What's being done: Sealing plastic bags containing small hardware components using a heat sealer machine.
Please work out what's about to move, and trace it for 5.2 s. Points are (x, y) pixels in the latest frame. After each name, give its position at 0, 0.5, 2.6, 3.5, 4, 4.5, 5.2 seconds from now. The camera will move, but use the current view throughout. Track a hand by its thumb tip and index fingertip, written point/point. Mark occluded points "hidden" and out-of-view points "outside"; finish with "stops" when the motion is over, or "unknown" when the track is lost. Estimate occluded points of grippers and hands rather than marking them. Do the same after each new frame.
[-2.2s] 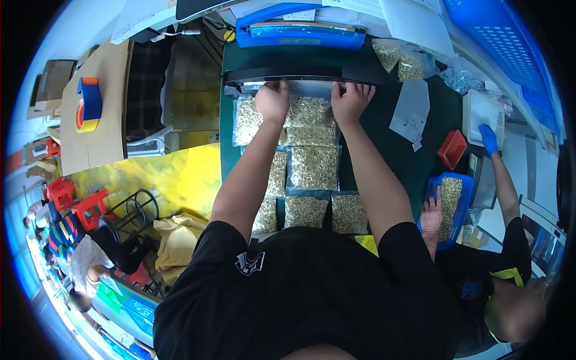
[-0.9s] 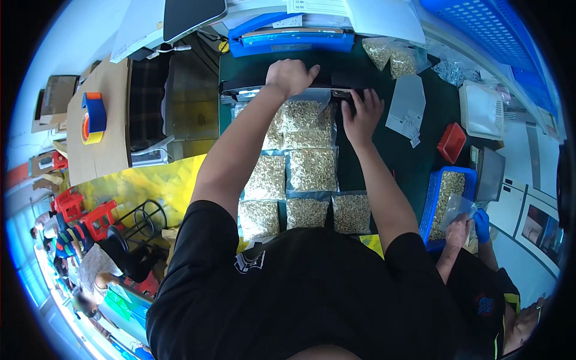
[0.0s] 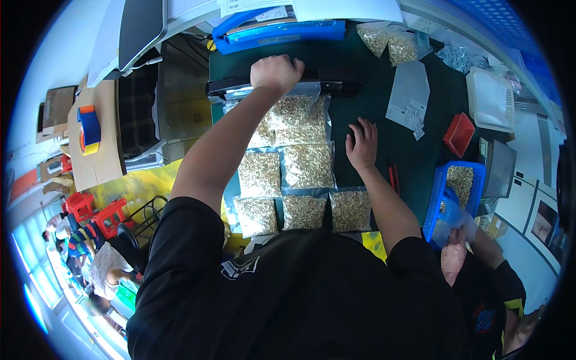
right hand: (350, 134)/(352, 124) (349, 134)/(352, 123) (343, 89)/(346, 82) (316, 89)/(321, 79) (325, 91)/(320, 95) (327, 102)/(320, 100) (370, 89)/(366, 91)

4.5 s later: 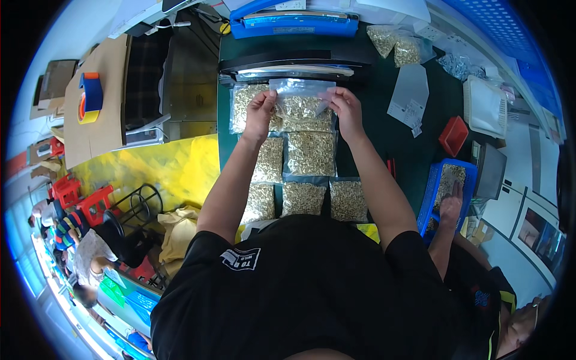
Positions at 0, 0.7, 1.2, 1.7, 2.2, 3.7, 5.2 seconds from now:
left hand: (273, 93)/(279, 97) (269, 90)/(273, 98) (267, 89)/(272, 94) (269, 89)/(272, 96) (272, 78)/(278, 83) (305, 46)/(301, 47) (262, 49)/(263, 49)
right hand: (335, 93)/(328, 91) (374, 86)/(370, 88) (366, 79)/(364, 78) (353, 97)/(350, 96) (325, 84)/(319, 84) (321, 81)/(318, 82) (310, 104)/(320, 93)

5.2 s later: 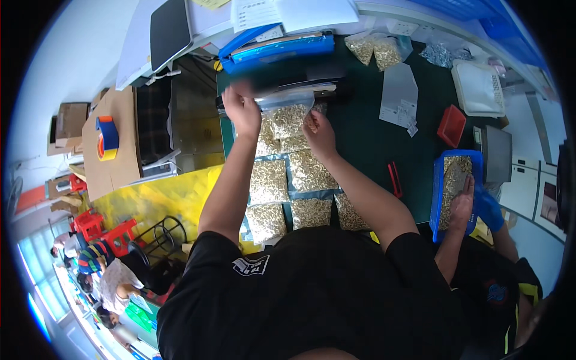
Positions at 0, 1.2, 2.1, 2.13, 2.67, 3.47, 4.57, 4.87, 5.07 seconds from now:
clear bag of brass parts: (289, 117) (294, 119) (294, 116) (294, 116) (293, 117) (295, 118) (351, 170) stops
left hand: (246, 83)/(248, 83) (278, 172)/(276, 169) (277, 174)/(275, 169) (277, 173)/(276, 169) (277, 173)/(276, 170) (287, 121)/(278, 127) (322, 190)/(321, 188) (319, 194)/(318, 191) (316, 191)/(316, 188)
right hand: (303, 124)/(311, 112) (312, 127)/(316, 120) (315, 86)/(321, 84) (315, 86)/(321, 84) (310, 111)/(311, 107) (304, 117)/(311, 115) (345, 188)/(341, 168) (347, 190)/(341, 170) (349, 177)/(344, 159)

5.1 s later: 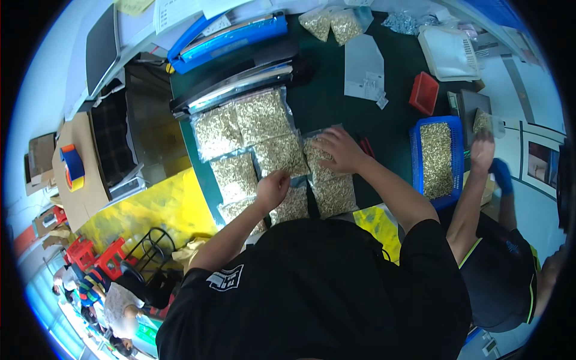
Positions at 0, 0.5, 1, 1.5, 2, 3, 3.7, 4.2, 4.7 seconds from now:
clear bag of brass parts: (347, 25) (348, 25) (354, 44) (290, 120) (259, 113) (252, 115) (259, 119) stops
left hand: (289, 179)/(288, 176) (270, 178)/(269, 177) (263, 178)/(262, 177) (272, 166)/(272, 166) (246, 139)/(245, 137) (228, 119)/(230, 118) (234, 120)/(238, 116) (229, 114)/(233, 116) (233, 108)/(236, 112)
right hand: (321, 160)/(314, 142) (357, 18)/(360, 11) (366, 36)/(372, 40) (298, 107)/(303, 116) (279, 106)/(283, 119) (273, 102)/(265, 103) (278, 100)/(276, 100) (281, 94)/(281, 98) (279, 90)/(281, 92)

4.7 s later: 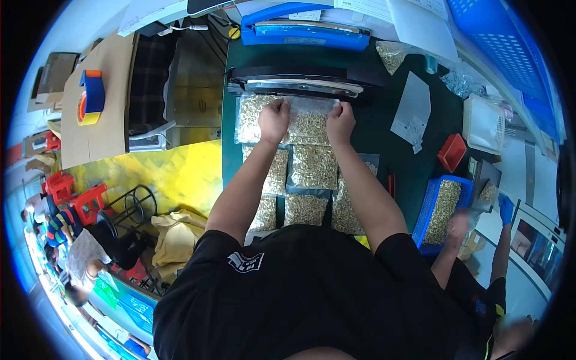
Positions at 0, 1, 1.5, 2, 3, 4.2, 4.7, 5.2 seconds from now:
clear bag of brass parts: (310, 121) (313, 108) (312, 107) (309, 107) (313, 108) (317, 112) (322, 113) (322, 113)
left hand: (287, 101)/(286, 106) (288, 80)/(287, 87) (287, 79)/(283, 88) (285, 78)/(280, 86) (338, 68)/(310, 81) (322, 66)/(310, 72) (321, 65)/(309, 70) (304, 56)/(300, 58)
right hand: (337, 103)/(337, 105) (340, 82)/(343, 83) (340, 80)/(343, 80) (334, 85)/(342, 83) (333, 86)/(340, 83) (325, 127)/(332, 117) (328, 136)/(334, 125) (337, 150)/(339, 143)

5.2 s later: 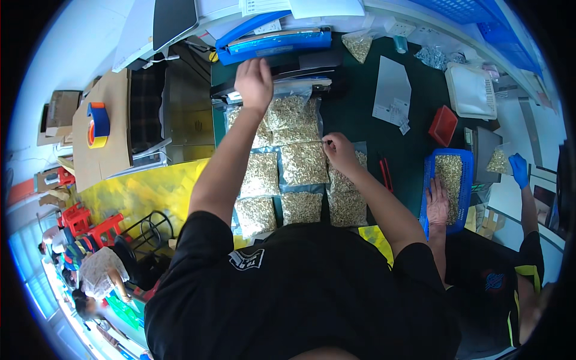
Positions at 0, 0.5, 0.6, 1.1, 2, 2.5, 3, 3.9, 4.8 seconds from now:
clear bag of brass parts: (291, 108) (285, 108) (284, 108) (284, 106) (284, 106) (286, 108) (287, 109) (344, 136) (342, 129)
left hand: (266, 63)/(264, 66) (284, 124)/(271, 110) (282, 123)/(271, 109) (284, 120)/(272, 108) (281, 118)/(268, 105) (268, 101)/(269, 99) (276, 117)/(267, 118) (323, 162)/(315, 164) (307, 176)/(302, 179)
right hand: (322, 145)/(322, 138) (307, 146)/(306, 141) (308, 141)/(306, 136) (315, 83)/(318, 76) (303, 89)/(305, 86) (310, 99)/(310, 99) (300, 118)/(306, 114) (338, 145)/(338, 131) (393, 58)/(396, 56)

